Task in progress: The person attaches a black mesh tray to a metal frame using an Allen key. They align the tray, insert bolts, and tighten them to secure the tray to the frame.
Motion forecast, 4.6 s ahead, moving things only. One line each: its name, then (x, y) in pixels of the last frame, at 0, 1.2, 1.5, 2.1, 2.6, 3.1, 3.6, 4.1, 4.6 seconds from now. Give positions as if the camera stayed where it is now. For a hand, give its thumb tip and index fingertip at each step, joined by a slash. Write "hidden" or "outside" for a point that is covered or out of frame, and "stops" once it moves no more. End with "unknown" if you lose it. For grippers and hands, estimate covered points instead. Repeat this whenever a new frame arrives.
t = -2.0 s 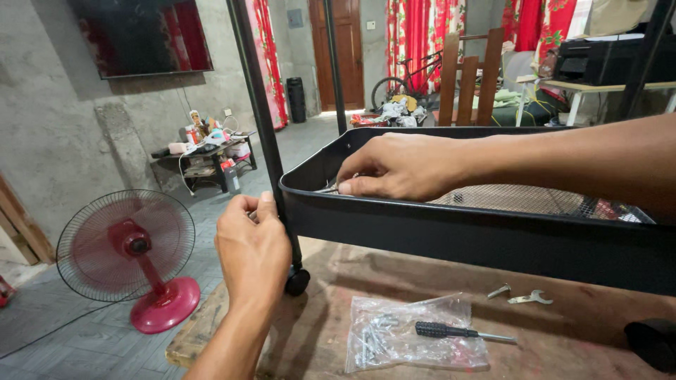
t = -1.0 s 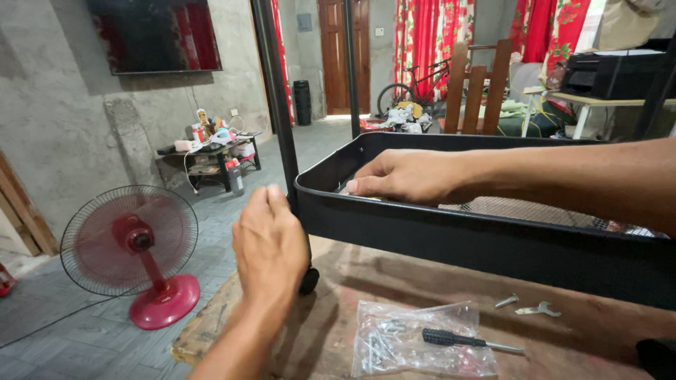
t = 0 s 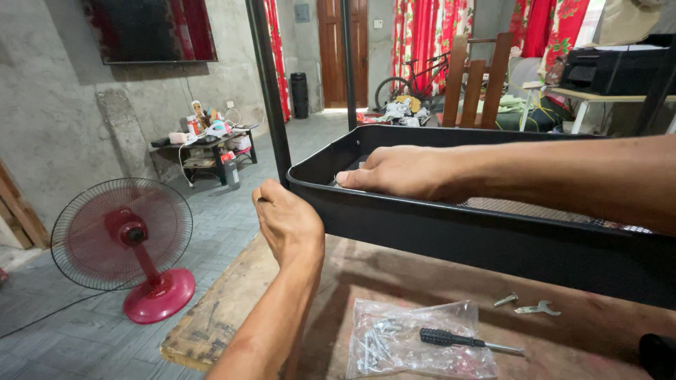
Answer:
black metal cart with mesh tray: (481, 216) (481, 215) (480, 217) (482, 213) (478, 211) (472, 208) (475, 210) (474, 203) (470, 209)
left hand: (260, 183)/(280, 191) (263, 183)/(286, 190) (263, 183)/(286, 194) (263, 182)/(283, 190) (251, 175)/(279, 192) (261, 179)/(291, 199) (266, 182)/(297, 202) (264, 172)/(294, 192) (232, 170)/(282, 193)

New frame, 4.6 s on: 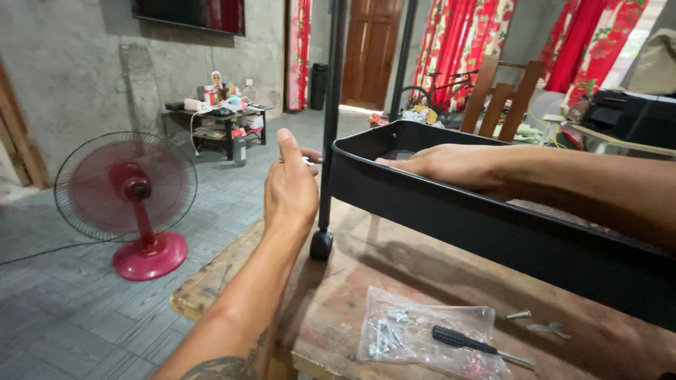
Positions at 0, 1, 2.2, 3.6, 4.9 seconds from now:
left hand: (281, 132)/(318, 166) (309, 162)/(328, 193) (298, 159)/(299, 154) (313, 165)/(310, 168) (304, 159)/(322, 176)
right hand: (384, 165)/(395, 185) (382, 173)/(393, 179) (376, 169)/(371, 175) (381, 175)/(378, 174) (377, 159)/(387, 177)

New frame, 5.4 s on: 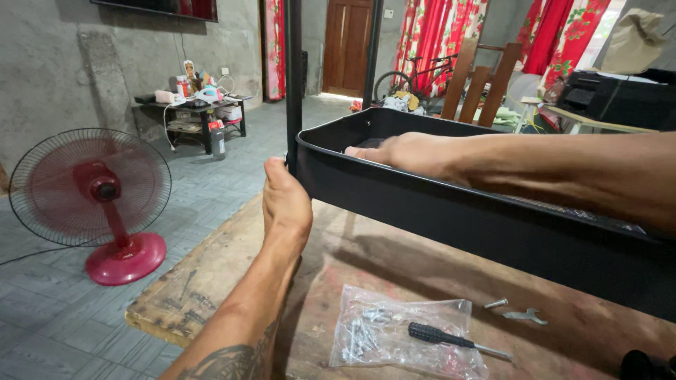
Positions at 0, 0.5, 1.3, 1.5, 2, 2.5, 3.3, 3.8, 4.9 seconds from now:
black metal cart with mesh tray: (481, 198) (476, 198) (477, 195) (483, 197) (487, 202) (486, 210) (486, 208) (495, 203) (472, 203)
screwdriver with red and amber handle: hidden hidden hidden hidden (377, 158) (450, 167) (454, 181) (479, 181) (508, 151)
small flat silver wrench: hidden hidden hidden hidden hidden hidden (289, 146) (262, 111) hidden
left hand: (274, 157)/(296, 172) (274, 157)/(307, 178) (277, 156)/(309, 174) (278, 154)/(308, 171) (273, 147)/(308, 192) (293, 153)/(285, 177) (279, 154)/(272, 164) (260, 107)/(264, 120) (301, 142)/(303, 153)
right hand: (349, 151)/(371, 176) (367, 169)/(365, 168) (348, 150)/(351, 171) (353, 150)/(362, 170) (385, 155)/(421, 181) (447, 172)/(452, 181) (441, 200)/(467, 199) (474, 219)/(468, 185) (504, 158)/(498, 152)

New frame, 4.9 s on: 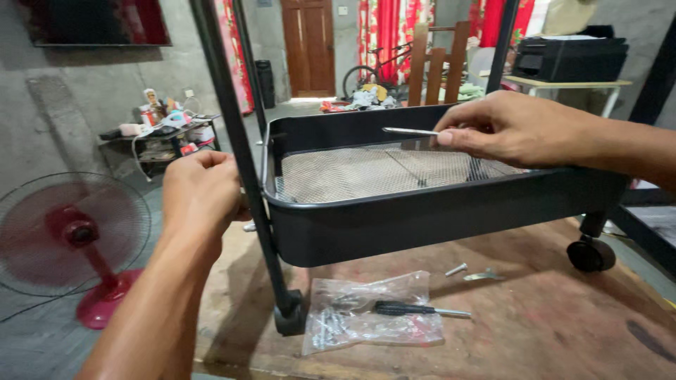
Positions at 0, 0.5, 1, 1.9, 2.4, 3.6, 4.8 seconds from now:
black metal cart with mesh tray: (428, 185) (420, 187) (429, 186) (432, 185) (454, 191) stops
screwdriver with red and amber handle: (438, 133) (427, 143) (426, 165) (405, 175) (360, 119) (359, 132) (351, 137)
left hand: (243, 162)/(247, 172) (250, 152)/(239, 154) (278, 140)/(256, 146) (282, 140)/(282, 143) (300, 137)/(304, 146) (311, 146)/(314, 154) (311, 146)/(312, 156)
right hand: (434, 141)/(432, 135) (426, 154)/(424, 149) (435, 171)/(424, 170) (412, 182)/(406, 186) (363, 120)/(371, 116) (358, 138)/(364, 131) (350, 132)/(366, 159)

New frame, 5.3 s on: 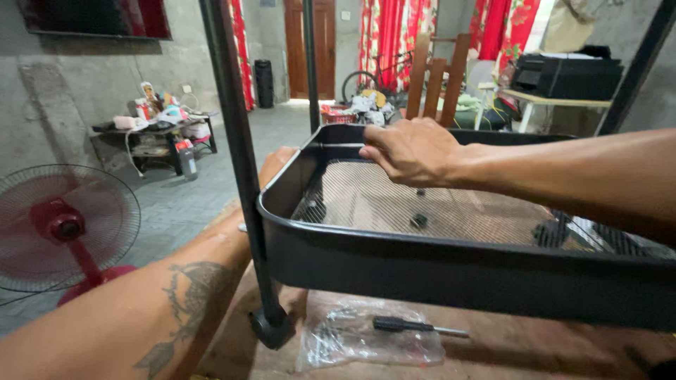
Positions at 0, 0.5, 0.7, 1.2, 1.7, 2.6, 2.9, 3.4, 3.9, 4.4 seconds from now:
screwdriver with red and amber handle: (362, 146) (360, 145) (360, 143) (354, 147) (364, 148) (351, 152) (354, 149) (355, 147) (354, 147) (348, 149)
left hand: (319, 161)/(316, 169) (317, 158)/(315, 168) (317, 159)/(315, 169) (316, 157)/(315, 169) (313, 165)/(309, 174) (302, 147)/(303, 161) (305, 140)/(305, 152) (316, 145)/(319, 155) (317, 132)/(314, 149) (303, 133)/(311, 149)
right hand: (365, 152)/(385, 155) (362, 151)/(378, 155) (361, 148)/(381, 146) (355, 143)/(376, 163) (363, 154)/(370, 150) (354, 153)/(365, 152) (354, 156)/(369, 153) (355, 154)/(365, 152) (351, 157)/(368, 146) (347, 151)/(357, 149)

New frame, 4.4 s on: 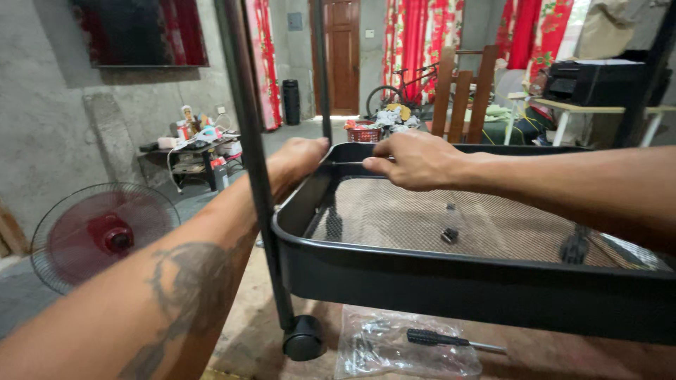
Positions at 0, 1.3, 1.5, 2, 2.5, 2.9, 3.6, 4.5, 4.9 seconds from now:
left hand: (325, 147)/(333, 162) (327, 176)/(330, 187) (330, 176)/(334, 181) (323, 174)/(324, 182) (320, 160)/(329, 173) (317, 156)/(328, 167) (319, 159)/(328, 171) (328, 169)/(330, 178) (330, 168)/(332, 177)
right hand: (366, 164)/(376, 161) (367, 163)/(375, 162) (367, 160)/(378, 157) (378, 171)/(385, 159) (369, 170)/(380, 160) (366, 165)/(373, 156) (372, 170)/(373, 153) (375, 163)/(393, 161) (371, 157)/(390, 178)

